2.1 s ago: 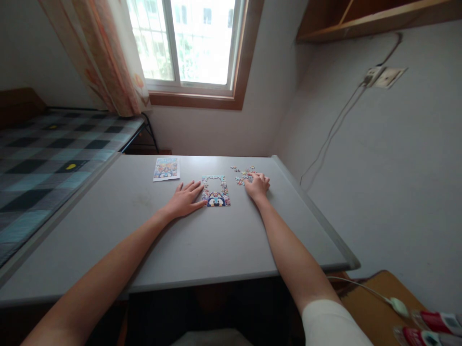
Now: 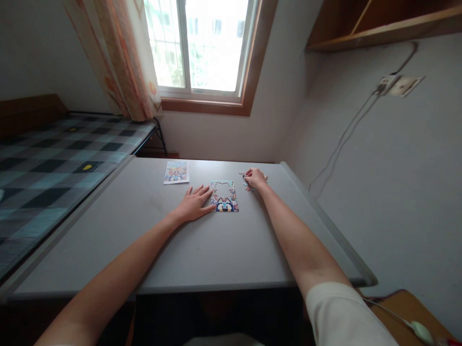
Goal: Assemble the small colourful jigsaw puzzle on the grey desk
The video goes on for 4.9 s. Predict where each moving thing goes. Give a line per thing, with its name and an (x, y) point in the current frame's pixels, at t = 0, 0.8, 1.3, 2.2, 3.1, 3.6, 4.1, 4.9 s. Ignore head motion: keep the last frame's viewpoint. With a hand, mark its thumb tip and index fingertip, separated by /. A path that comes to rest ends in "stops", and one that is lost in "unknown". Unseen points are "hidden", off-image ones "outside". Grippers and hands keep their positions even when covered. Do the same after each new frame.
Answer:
small dark-patterned jigsaw piece: (244, 177) (235, 185) (221, 194) stops
left hand: (215, 206)/(214, 191) (215, 207)/(214, 191) (214, 197)/(213, 194) (212, 196)/(212, 197) stops
right hand: (246, 178)/(245, 176) (234, 185)/(235, 186) (223, 195)/(224, 194) (222, 197)/(221, 198) stops

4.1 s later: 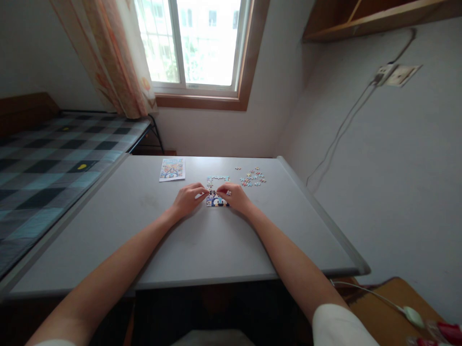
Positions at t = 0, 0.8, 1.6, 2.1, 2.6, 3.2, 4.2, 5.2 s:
small dark-patterned jigsaw piece: (214, 192) (215, 193) (215, 193) (215, 193) (215, 193) (215, 193) (223, 187) (220, 194)
left hand: (208, 194)/(209, 196) (209, 194)/(210, 196) (209, 194)/(209, 197) (209, 195)/(209, 197) (209, 195)/(209, 197) (210, 195)/(210, 198) (209, 199)/(212, 192) (212, 204)/(214, 196)
right hand: (218, 193)/(217, 195) (218, 194)/(216, 195) (217, 194)/(217, 196) (217, 194)/(217, 196) (217, 194)/(217, 196) (217, 193)/(217, 196) (228, 188)/(224, 188) (223, 192)/(220, 194)

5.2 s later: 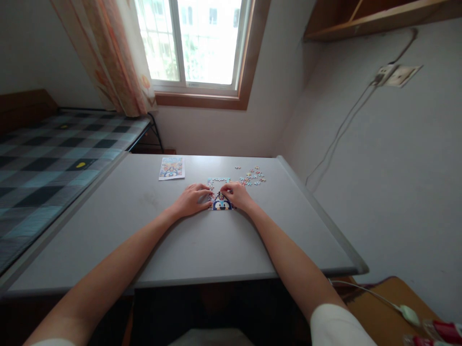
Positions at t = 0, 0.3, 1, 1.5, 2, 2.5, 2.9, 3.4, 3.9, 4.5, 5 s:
right hand: (223, 192)/(220, 194) (223, 192)/(220, 193) (223, 193)/(220, 195) (221, 195)/(218, 197) (236, 183)/(231, 182) (247, 182)/(245, 182) (245, 185)/(243, 183) (244, 185)/(243, 184) (249, 184)/(244, 183) (245, 185)/(243, 182) (244, 186)/(244, 185)

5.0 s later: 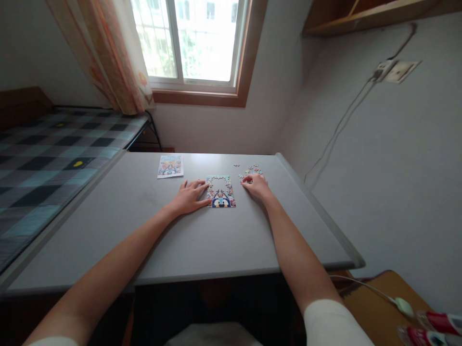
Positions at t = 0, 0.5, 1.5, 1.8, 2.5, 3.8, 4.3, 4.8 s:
small colourful jigsaw piece: hidden hidden (242, 182) (242, 182) (241, 181) (233, 177) stops
right hand: (243, 183)/(242, 183) (243, 184)/(244, 183) (243, 184)/(244, 183) (242, 183)/(244, 182) (241, 184)/(242, 182) (235, 178)/(234, 178) stops

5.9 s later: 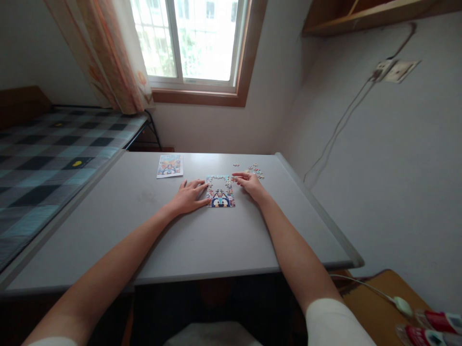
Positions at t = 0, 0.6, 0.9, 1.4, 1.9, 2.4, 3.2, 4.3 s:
small colourful jigsaw piece: (232, 176) (233, 176) (232, 177) (232, 177) (232, 177) (231, 183) (229, 185) (217, 189)
right hand: (234, 179)/(232, 176) (234, 179)/(231, 177) (235, 179)/(232, 178) (235, 180)/(232, 178) (234, 181)/(232, 178) (232, 185)/(231, 185) (230, 188)/(230, 187) (217, 190)/(219, 191)

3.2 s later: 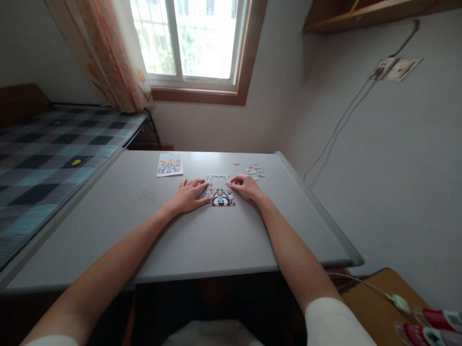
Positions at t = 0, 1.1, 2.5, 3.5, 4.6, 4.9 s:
small colourful jigsaw piece: (230, 184) (218, 188) (215, 190) (227, 180) hidden hidden
right hand: (230, 187)/(230, 186) (217, 189)/(220, 189) (216, 191)/(213, 194) (230, 180)/(227, 182) (271, 179)/(272, 174) (270, 180)/(269, 177)

